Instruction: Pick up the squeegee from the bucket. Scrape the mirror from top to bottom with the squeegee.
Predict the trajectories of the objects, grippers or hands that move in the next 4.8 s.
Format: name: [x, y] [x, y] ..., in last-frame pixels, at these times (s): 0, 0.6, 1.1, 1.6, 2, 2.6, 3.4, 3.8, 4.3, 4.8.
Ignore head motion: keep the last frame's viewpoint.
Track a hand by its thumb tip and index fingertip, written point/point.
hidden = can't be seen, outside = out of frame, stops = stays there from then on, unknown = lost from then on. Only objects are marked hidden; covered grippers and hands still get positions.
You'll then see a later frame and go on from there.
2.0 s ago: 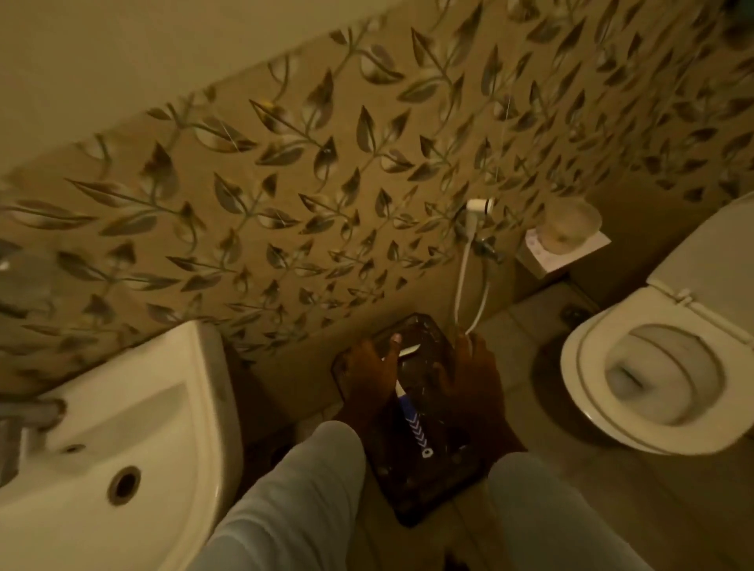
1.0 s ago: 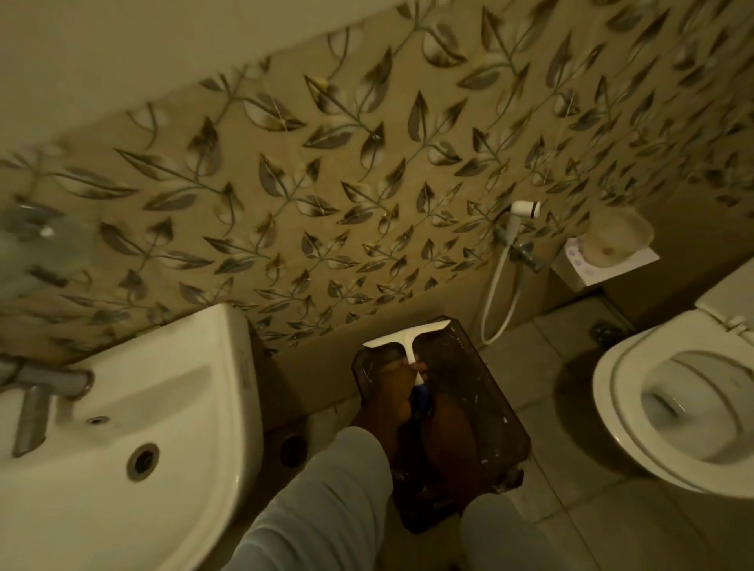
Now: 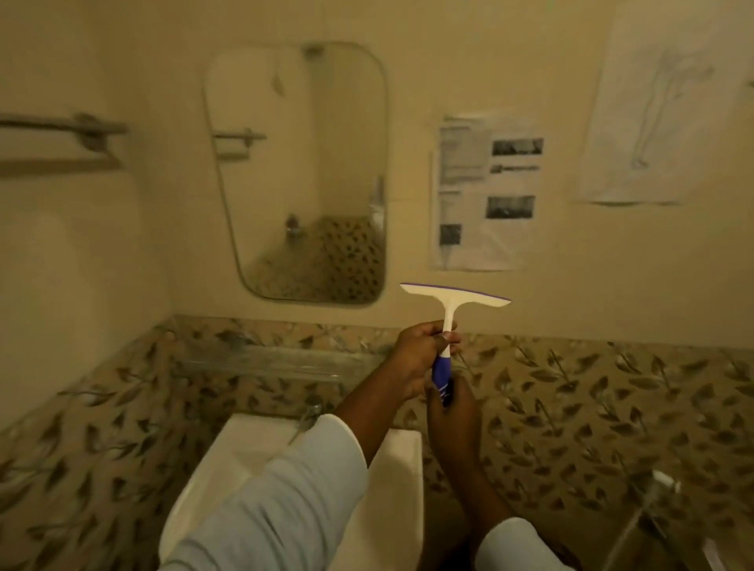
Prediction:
white squeegee with blue handle: [447, 337] [291, 257] [297, 216] [237, 180] [224, 161] [232, 133] [220, 140] [225, 205] [222, 252] [238, 94]
left hand: [450, 339]/[454, 333] [299, 259]/[308, 247] [312, 240]/[318, 248] [240, 194]/[255, 212] [224, 174]/[242, 193] [233, 144]/[251, 164] [221, 148]/[237, 171] [225, 214]/[239, 232] [223, 260]/[237, 273] [239, 100]/[252, 128]
right hand: [430, 386]/[432, 384] [294, 315]/[300, 315] [309, 273]/[306, 267] [377, 176]/[381, 158] [380, 126]/[386, 71] [376, 122]/[385, 67] stops

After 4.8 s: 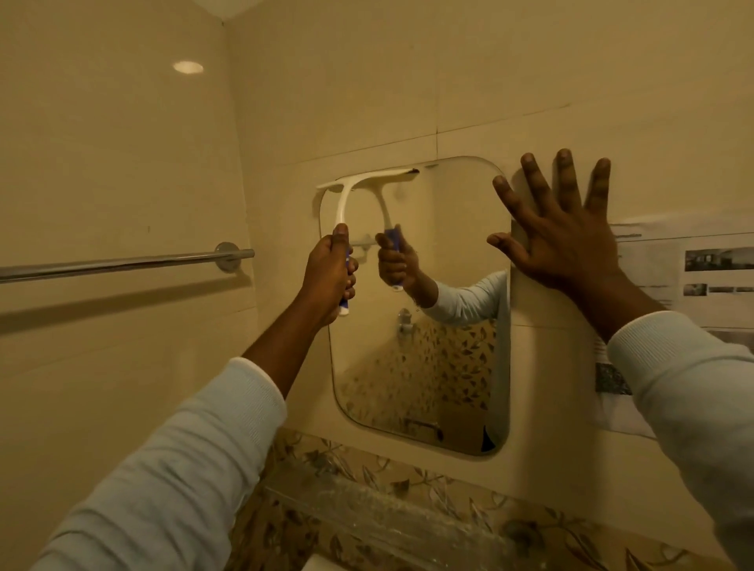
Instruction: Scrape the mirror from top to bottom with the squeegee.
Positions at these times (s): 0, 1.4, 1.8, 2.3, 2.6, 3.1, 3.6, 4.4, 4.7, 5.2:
white squeegee with blue handle: [341, 221] [365, 243] [388, 277] [391, 380] [383, 389] [359, 221] [347, 302] [339, 443] [340, 467] [300, 370]
left hand: [341, 226]/[352, 251] [368, 251]/[377, 275] [391, 285]/[399, 307] [394, 393]/[402, 410] [386, 402]/[393, 418] [357, 226]/[374, 252] [351, 309]/[356, 334] [340, 461]/[347, 477] [341, 483]/[347, 494] [305, 383]/[320, 409]
right hand: [492, 238]/[505, 173] [504, 224]/[513, 168] [508, 221]/[513, 168] [503, 223]/[512, 169] [504, 223]/[511, 168] [504, 223]/[513, 168] [500, 227]/[510, 170] stops

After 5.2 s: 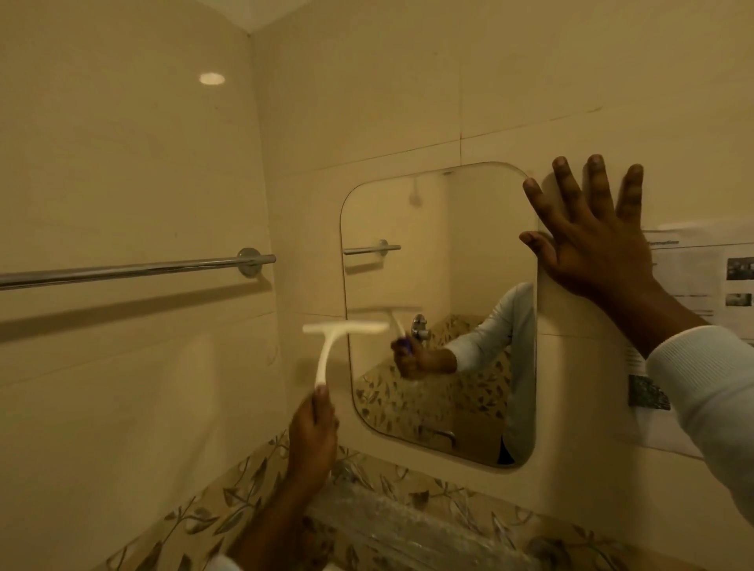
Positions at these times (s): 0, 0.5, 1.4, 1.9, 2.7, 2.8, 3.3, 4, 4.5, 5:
white squeegee with blue handle: [322, 376] [346, 220] [351, 347] [351, 423] [361, 273] [373, 238] [389, 258] [397, 383] [401, 481] [411, 390]
left hand: [327, 389]/[340, 415] [350, 221]/[360, 254] [355, 360]/[363, 377] [354, 438]/[361, 454] [365, 280]/[376, 311] [374, 245]/[387, 276] [393, 266]/[402, 289] [401, 398]/[405, 407] [406, 501]/[408, 517] [416, 409]/[426, 426]

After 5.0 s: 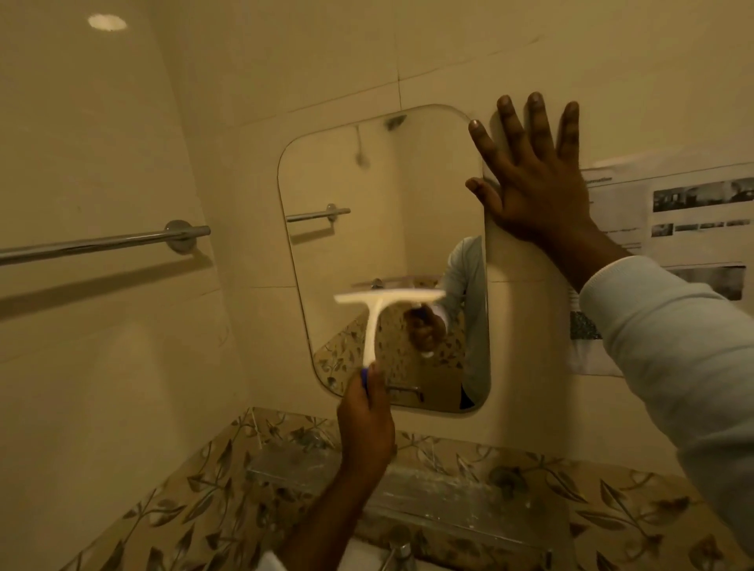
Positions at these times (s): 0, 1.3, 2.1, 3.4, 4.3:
white squeegee with blue handle: [369, 352] [398, 270] [422, 414] [376, 181] [406, 336]
left hand: [375, 370]/[387, 385] [407, 282]/[413, 303] [433, 430]/[433, 444] [383, 185]/[392, 219] [417, 349]/[421, 368]
right hand: [471, 179]/[483, 115] [475, 178]/[495, 112] [471, 179]/[492, 111] [509, 154]/[528, 100] [496, 161]/[519, 108]

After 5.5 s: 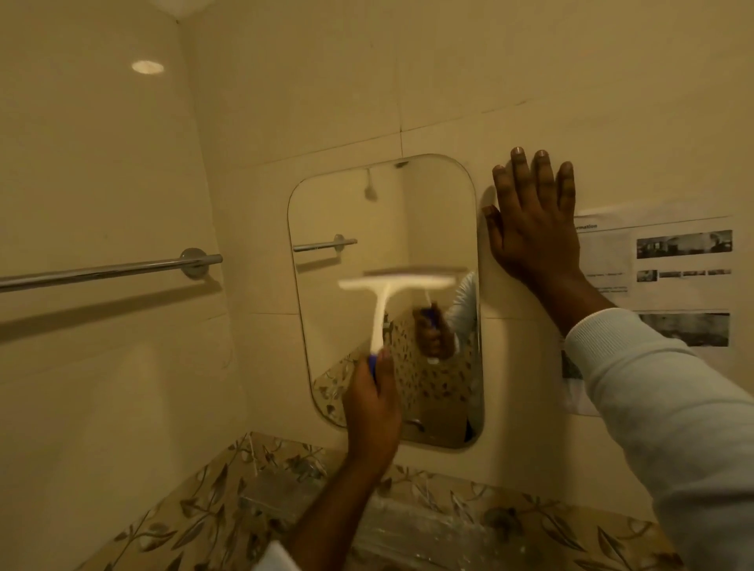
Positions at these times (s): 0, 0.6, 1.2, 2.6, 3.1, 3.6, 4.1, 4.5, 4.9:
white squeegee with blue handle: [377, 339] [388, 219] [383, 313] [370, 456] [290, 220] [292, 268] [307, 358] [307, 429] [313, 465]
left hand: [388, 356]/[396, 373] [397, 226]/[401, 252] [391, 324]/[395, 340] [379, 471]/[378, 483] [294, 221]/[306, 258] [297, 272]/[305, 300] [311, 368]/[318, 387] [311, 441]/[316, 460] [315, 478]/[320, 496]

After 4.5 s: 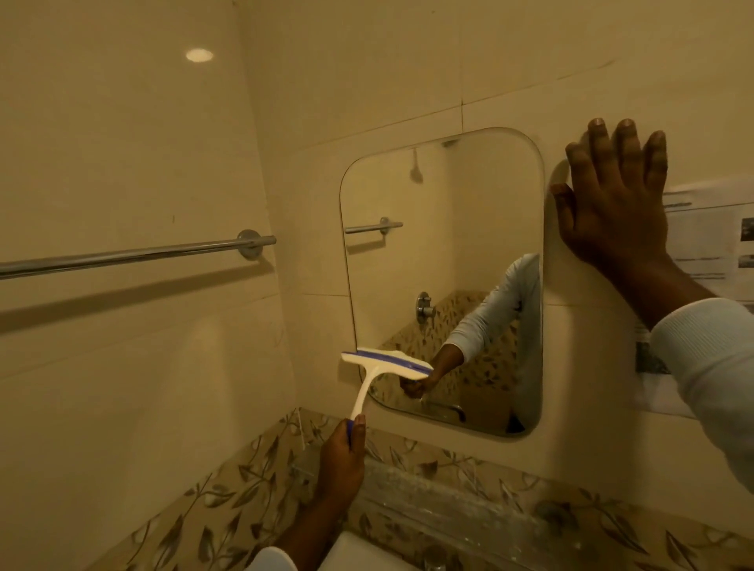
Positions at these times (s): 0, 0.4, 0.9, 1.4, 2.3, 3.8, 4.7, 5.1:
white squeegee with blue handle: [357, 409] [361, 444] [342, 325] [362, 222] [383, 407] [408, 232] [430, 402] [433, 451]
left hand: [361, 420]/[365, 439] [364, 456]/[368, 473] [345, 334]/[356, 359] [369, 224]/[377, 259] [389, 420]/[394, 440] [414, 241]/[423, 267] [439, 416]/[442, 434] [437, 462]/[442, 478]
right hand: [561, 184]/[585, 139] [561, 183]/[585, 139] [562, 184]/[586, 138] [561, 184]/[585, 138] [562, 182]/[586, 138] [552, 188]/[579, 139] [550, 188]/[572, 131] [552, 187]/[574, 132]

